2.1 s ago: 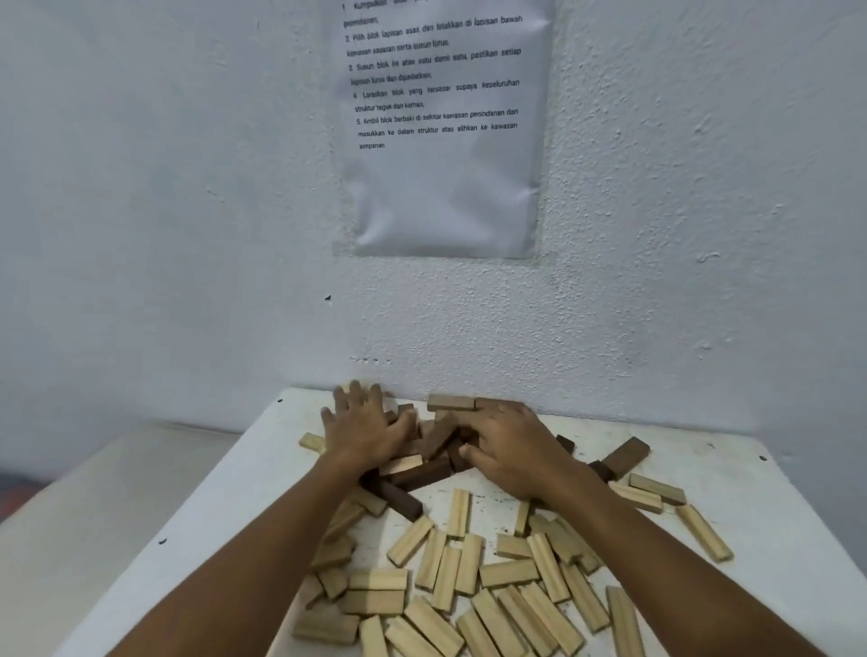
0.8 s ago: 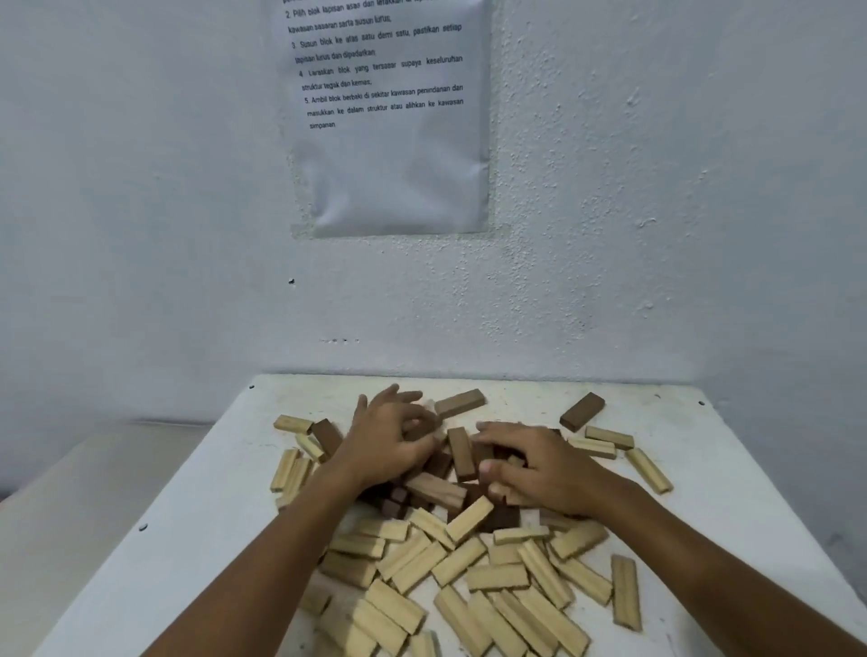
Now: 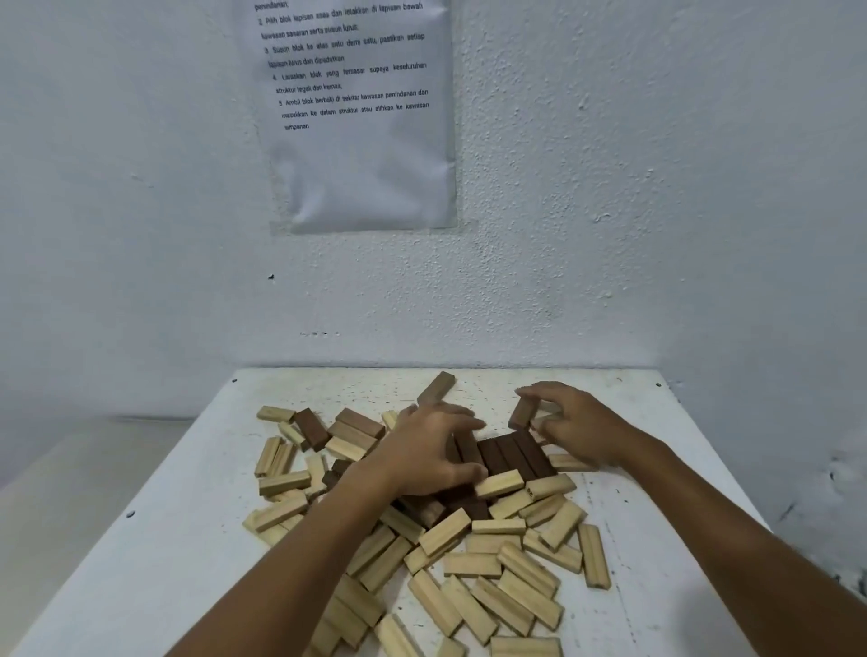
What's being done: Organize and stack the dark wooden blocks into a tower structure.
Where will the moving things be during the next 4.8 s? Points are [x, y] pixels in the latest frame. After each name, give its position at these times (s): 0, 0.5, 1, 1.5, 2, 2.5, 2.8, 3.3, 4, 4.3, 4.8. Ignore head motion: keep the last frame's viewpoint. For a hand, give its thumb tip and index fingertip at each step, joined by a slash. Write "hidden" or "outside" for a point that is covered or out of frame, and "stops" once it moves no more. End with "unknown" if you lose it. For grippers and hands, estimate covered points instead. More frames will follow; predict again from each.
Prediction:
medium brown wooden block: [467, 446] [466, 445] [464, 445] [464, 433] [460, 433] [448, 422] [441, 420] [426, 435] outside outside outside
dark brown wooden block: [513, 456] [513, 456] [513, 456] [513, 456] [513, 456] [502, 450] [500, 454] [482, 452] outside outside outside
dark brown wooden block: [534, 454] [522, 439] [526, 442] [522, 439] [518, 426] [507, 423] [501, 421] [497, 412] outside outside outside
left hand: [486, 463]/[483, 416] [495, 455]/[480, 413] [482, 473]/[467, 420] [482, 450]/[468, 426] [479, 448]/[467, 422] [464, 428]/[453, 408] [454, 422]/[443, 402] [441, 433]/[435, 396] outside outside outside
right hand: [543, 424]/[514, 394] [520, 446]/[497, 400] [521, 449]/[499, 405] [515, 443]/[520, 443] [519, 431]/[504, 404] [480, 436]/[493, 431] [478, 437]/[502, 430] [459, 420]/[481, 412] outside outside outside

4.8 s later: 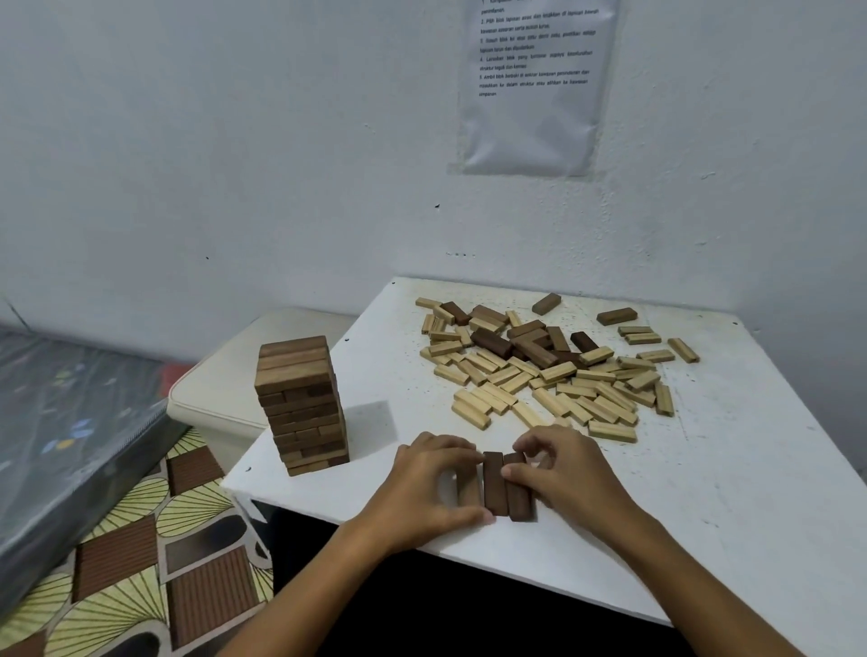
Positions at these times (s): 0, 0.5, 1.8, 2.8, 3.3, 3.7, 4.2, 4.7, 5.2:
medium brown wooden block: [469, 485] [472, 481] [473, 484] [444, 349] [278, 327] [263, 346] [265, 356] stops
dark brown wooden block: [494, 484] [494, 483] [495, 486] [468, 351] [304, 323] [286, 342] [288, 351] stops
dark brown wooden block: [518, 488] [519, 487] [517, 485] [491, 350] [328, 319] [310, 337] [311, 345] stops
left hand: [497, 514]/[489, 453] [501, 522]/[499, 425] [501, 524]/[497, 434] [461, 387]/[460, 317] [306, 351]/[299, 291] [284, 371]/[268, 311] [284, 377]/[272, 318] [268, 358]/[270, 314] [268, 363]/[273, 330]
right hand: [501, 466]/[511, 450] [517, 523]/[503, 447] [513, 518]/[501, 438] [481, 391]/[471, 319] [314, 352]/[303, 290] [294, 364]/[283, 308] [294, 373]/[286, 317] [310, 339]/[301, 309] [316, 353]/[304, 329]

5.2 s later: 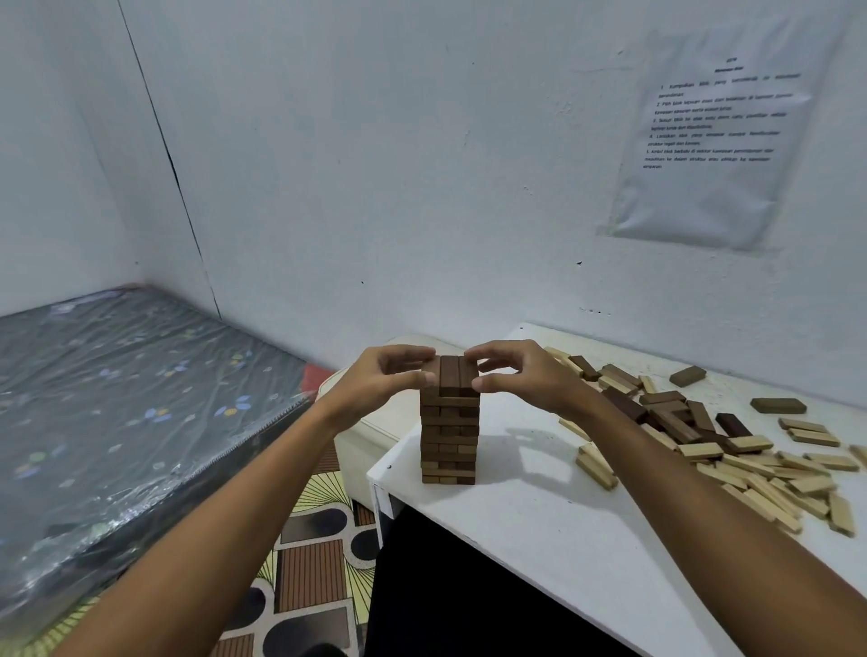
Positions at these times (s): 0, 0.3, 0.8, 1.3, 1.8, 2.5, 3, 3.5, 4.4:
dark brown wooden block: hidden hidden hidden [632, 403] [631, 402] [632, 475] [599, 548] [602, 553] [611, 557]
reddish brown wooden block: hidden hidden hidden hidden hidden [643, 478] [616, 560] [631, 567] [633, 566]
medium brown wooden block: [684, 423] [684, 423] [684, 423] [681, 422] [680, 410] [689, 484] [653, 556] [673, 565] [665, 569]
left hand: [435, 380]/[436, 353] [467, 338]/[461, 317] [646, 390]/[640, 364] [649, 417]/[633, 391] [649, 412]/[634, 404] [649, 512]/[650, 448] [617, 592]/[632, 498] [618, 586]/[618, 524] [643, 609]/[639, 542]
right hand: [471, 380]/[464, 358] [504, 352]/[495, 338] [676, 402]/[654, 396] [678, 434]/[670, 403] [675, 413]/[671, 399] [679, 489]/[676, 465] [634, 550]/[613, 517] [663, 594]/[632, 526] [665, 607]/[645, 531]

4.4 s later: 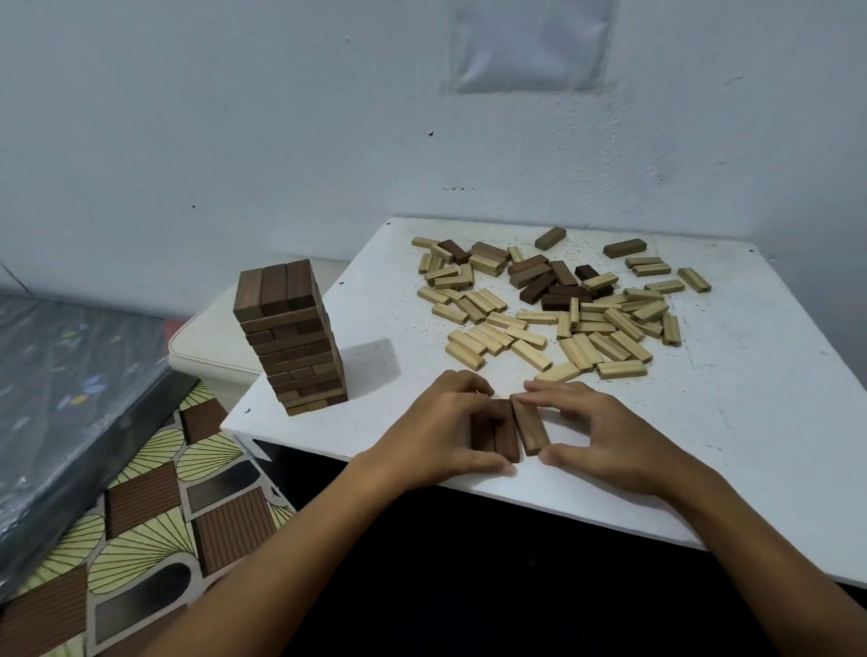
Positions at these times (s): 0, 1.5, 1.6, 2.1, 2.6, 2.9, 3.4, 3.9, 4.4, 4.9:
dark brown wooden block: [482, 429] [503, 390] stops
reddish brown wooden block: [505, 429] [503, 407] stops
medium brown wooden block: [530, 424] [503, 429] stops
left hand: [516, 465]/[509, 406] [453, 346]/[477, 329] [452, 343]/[478, 331] [466, 346]/[487, 337] [491, 441]/[489, 355] [493, 440]/[486, 356] [501, 417]/[484, 345] [441, 348]/[464, 323] [478, 352]/[474, 328] [484, 438]/[491, 351]
right hand: [536, 455]/[512, 395] [570, 345]/[534, 327] [571, 346]/[531, 330] [546, 353]/[533, 342] [513, 453]/[516, 345] [516, 442]/[519, 341] [509, 415]/[523, 336] [584, 363]/[572, 323] [525, 358]/[562, 325] [511, 444]/[525, 335]

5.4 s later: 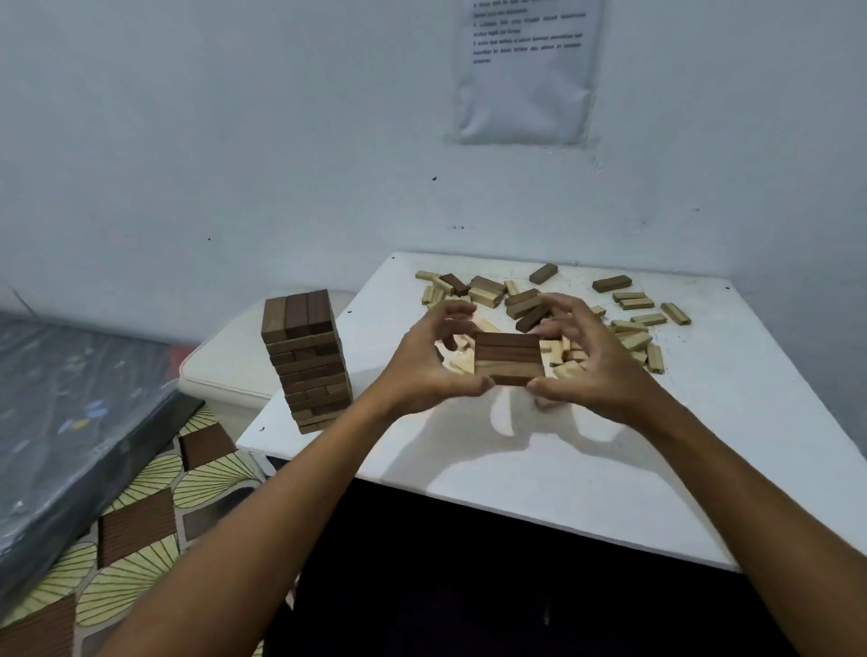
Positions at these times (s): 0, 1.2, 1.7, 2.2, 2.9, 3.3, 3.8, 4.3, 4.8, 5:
dark brown wooden block: [508, 340] [291, 276] [292, 286] stops
reddish brown wooden block: [508, 354] [292, 287] [292, 296] stops
medium brown wooden block: [509, 371] [293, 300] [294, 309] stops
tan brown wooden block: [555, 304] [555, 304] [555, 304] [555, 304] [555, 304] [555, 304] [555, 304] [550, 294] [556, 284] [556, 273]
dark brown wooden block: [577, 304] [577, 304] [577, 304] [577, 304] [577, 304] [577, 304] [577, 304] [577, 294] [576, 283] [576, 279]
left hand: [491, 386]/[478, 316] [275, 310]/[258, 259] [275, 321]/[261, 273] [276, 325]/[267, 274] [416, 239]/[405, 204] [520, 325]/[513, 300] [542, 318]/[540, 294] [522, 313]/[529, 299] [514, 311]/[526, 299] [515, 309]/[522, 297]
right hand: [523, 391]/[534, 300] [310, 309]/[310, 241] [313, 318]/[308, 251] [313, 318]/[306, 249] [435, 248]/[434, 230] [548, 335]/[535, 312] [580, 320]/[573, 313] [549, 298]/[556, 294] [560, 297]/[567, 301] [560, 286]/[562, 282]

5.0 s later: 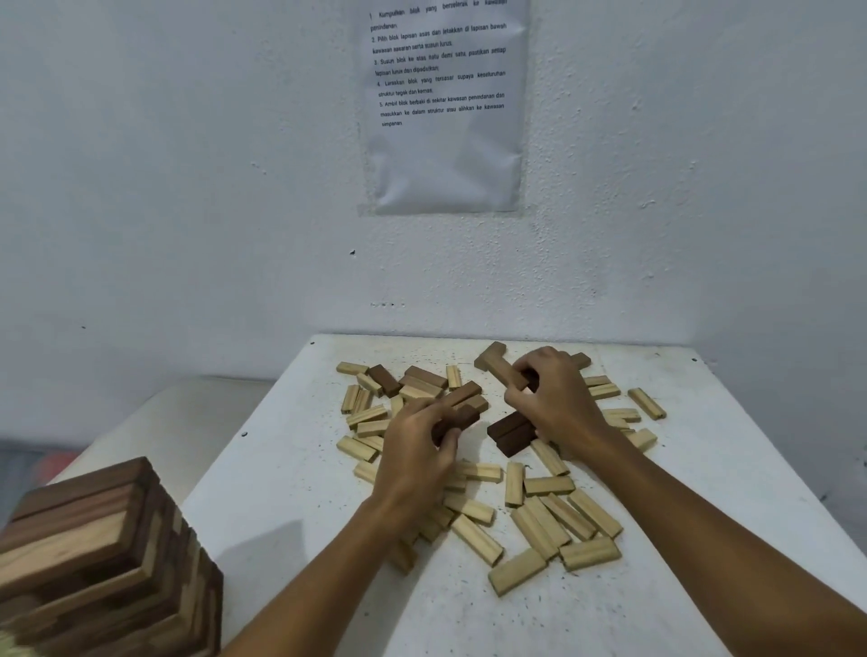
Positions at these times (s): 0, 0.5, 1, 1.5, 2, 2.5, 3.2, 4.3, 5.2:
dark brown wooden block: [457, 419] [432, 527] [382, 654] outside outside outside outside outside [101, 466]
tan brown wooden block: [504, 370] [490, 522] [435, 648] outside outside outside outside outside [145, 461]
dark brown wooden block: [530, 378] [532, 527] outside outside outside outside outside outside [181, 451]
left hand: [457, 429]/[464, 412] [431, 545]/[440, 528] outside outside/[436, 601] outside/[429, 619] outside/[428, 638] outside/[428, 618] outside/[418, 585] [144, 505]/[137, 388]
right hand: [510, 390]/[513, 383] [505, 548]/[508, 529] outside/[458, 656] outside/[451, 655] outside/[448, 629] outside/[446, 648] outside/[442, 654] outside/[416, 597] [147, 523]/[141, 390]

